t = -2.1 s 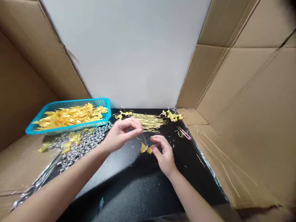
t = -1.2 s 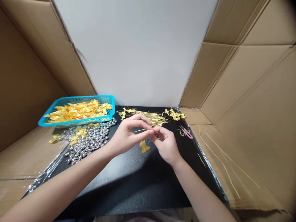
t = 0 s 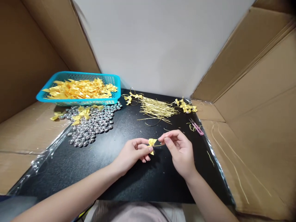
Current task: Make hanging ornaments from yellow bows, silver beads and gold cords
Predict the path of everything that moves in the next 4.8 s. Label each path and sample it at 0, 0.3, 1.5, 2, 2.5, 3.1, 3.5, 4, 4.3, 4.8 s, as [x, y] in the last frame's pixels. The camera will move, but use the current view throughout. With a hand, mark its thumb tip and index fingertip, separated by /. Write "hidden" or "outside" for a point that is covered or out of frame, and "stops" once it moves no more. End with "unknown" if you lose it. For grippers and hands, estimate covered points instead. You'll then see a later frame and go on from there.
yellow bow with silver bead and cord: [152, 146] [155, 145] [156, 143] [156, 142] [155, 150] [160, 153] [159, 151] [163, 157] [162, 162] [161, 156]
left hand: [156, 149]/[153, 146] [156, 149]/[156, 148] [155, 144]/[155, 141] [148, 134]/[140, 142] [152, 147]/[164, 148] [162, 156]/[164, 148] [159, 153]/[163, 143] [156, 172]/[167, 160] [166, 168]/[166, 176] [168, 156]/[158, 157]
right hand: [165, 138]/[165, 140] [166, 143]/[165, 144] [165, 149]/[162, 150] [167, 147]/[165, 148] [169, 163]/[166, 166] [176, 166]/[172, 169] [174, 165]/[171, 166] [171, 162]/[168, 164] [171, 163]/[169, 165] [182, 153]/[180, 155]

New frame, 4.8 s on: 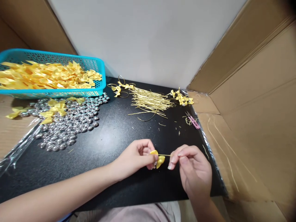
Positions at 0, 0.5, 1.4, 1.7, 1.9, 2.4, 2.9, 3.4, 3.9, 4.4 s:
yellow bow with silver bead and cord: [157, 158] [156, 150] [147, 125] [147, 127] [147, 127] [147, 130] stops
left hand: [164, 158]/[153, 158] [160, 148]/[151, 150] [148, 128]/[143, 131] [148, 130]/[147, 132] [147, 128]/[145, 132] [147, 129]/[143, 132] stops
right hand: [181, 156]/[179, 158] [183, 152]/[183, 155] [155, 124]/[154, 125] [160, 126]/[157, 126] [155, 132]/[153, 131] [151, 137]/[154, 136] stops

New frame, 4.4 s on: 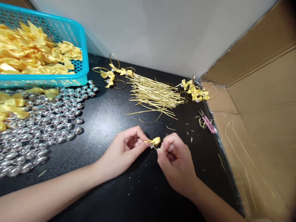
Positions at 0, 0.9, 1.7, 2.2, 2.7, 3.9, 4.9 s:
yellow bow with silver bead and cord: [154, 142] [153, 142] [152, 141] [154, 146] [155, 145] [157, 152] [158, 150]
left hand: [152, 142]/[146, 146] [151, 144]/[148, 149] [145, 147]/[149, 154] [147, 158]/[150, 163] [147, 156]/[151, 160] [151, 164]/[154, 169] [157, 144]/[157, 148]
right hand: [158, 152]/[165, 155] [157, 152]/[164, 153] [159, 154]/[161, 158] [159, 154]/[160, 161] [159, 151]/[163, 153] [160, 143]/[159, 148] [184, 132]/[186, 126]

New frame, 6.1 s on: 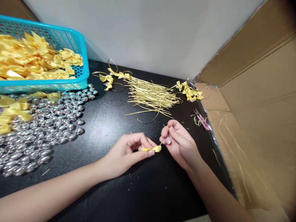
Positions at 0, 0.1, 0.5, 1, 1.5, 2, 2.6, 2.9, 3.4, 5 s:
yellow bow with silver bead and cord: [152, 149] [152, 154] [156, 166] [149, 144] [149, 157] [154, 162] [150, 165] stops
curved gold cord: [152, 121] [152, 121] [152, 121] [152, 121] [152, 121] [148, 124] [147, 135] [150, 136] [151, 148] [131, 169]
pink thread snips: [202, 120] [202, 120] [202, 120] [202, 120] [202, 120] [202, 120] [202, 120] [202, 120] [202, 120] [213, 116]
left hand: [155, 153]/[151, 156] [154, 157]/[152, 161] [151, 169]/[151, 174] [148, 154]/[147, 156] [149, 173]/[150, 160] [155, 184]/[158, 163] [148, 152]/[155, 145] [150, 130]/[154, 127] [143, 132]/[136, 154] [140, 137]/[137, 157]
right hand: [168, 127]/[170, 127] [169, 127]/[171, 126] [163, 133]/[163, 135] [166, 131]/[167, 132] [159, 125]/[159, 121] [147, 125]/[148, 122] [169, 132]/[169, 136] [166, 137]/[165, 138] [163, 140]/[164, 143] [204, 117]/[213, 114]

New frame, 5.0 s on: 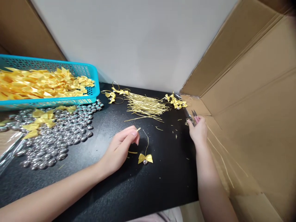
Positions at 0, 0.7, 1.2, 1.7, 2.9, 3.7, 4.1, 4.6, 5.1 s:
curved gold cord: [131, 152] [132, 146] [133, 144] [134, 143] [125, 160] [126, 161] [126, 161] [119, 138] [113, 134]
pink thread snips: [195, 118] [184, 125] [189, 135] [212, 152] [146, 136] [147, 136] [152, 131] [159, 127] [152, 105]
left hand: [137, 130]/[135, 146] [133, 129]/[131, 142] unknown
right hand: [189, 120]/[196, 117] [187, 113]/[177, 120] [180, 125]/[173, 137] [203, 142]/[204, 158] [150, 133]/[144, 147] [151, 132]/[145, 146] [156, 128]/[151, 142] [157, 128]/[157, 128] [150, 106]/[150, 106]

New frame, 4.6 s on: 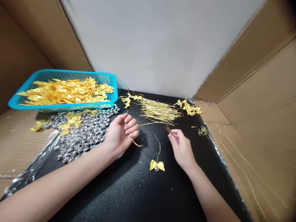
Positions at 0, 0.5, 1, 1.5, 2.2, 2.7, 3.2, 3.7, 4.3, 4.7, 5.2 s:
curved gold cord: [134, 142] [129, 138] [127, 140] [125, 145] [145, 151] [137, 149] [139, 145] stops
pink thread snips: [172, 133] [164, 111] [162, 111] [164, 112] [164, 112] [162, 111] [156, 116] [147, 125] stops
left hand: [129, 115]/[124, 124] [124, 111]/[119, 120] [119, 108]/[115, 123] [121, 110]/[114, 130] [153, 130]/[156, 131] [147, 126]/[143, 136] [144, 125]/[144, 131] [141, 125]/[140, 132] stops
right hand: [169, 134]/[169, 134] [163, 112]/[162, 111] [160, 112]/[159, 110] [143, 140]/[142, 133] [149, 124]/[146, 128] [162, 112]/[162, 111] unknown

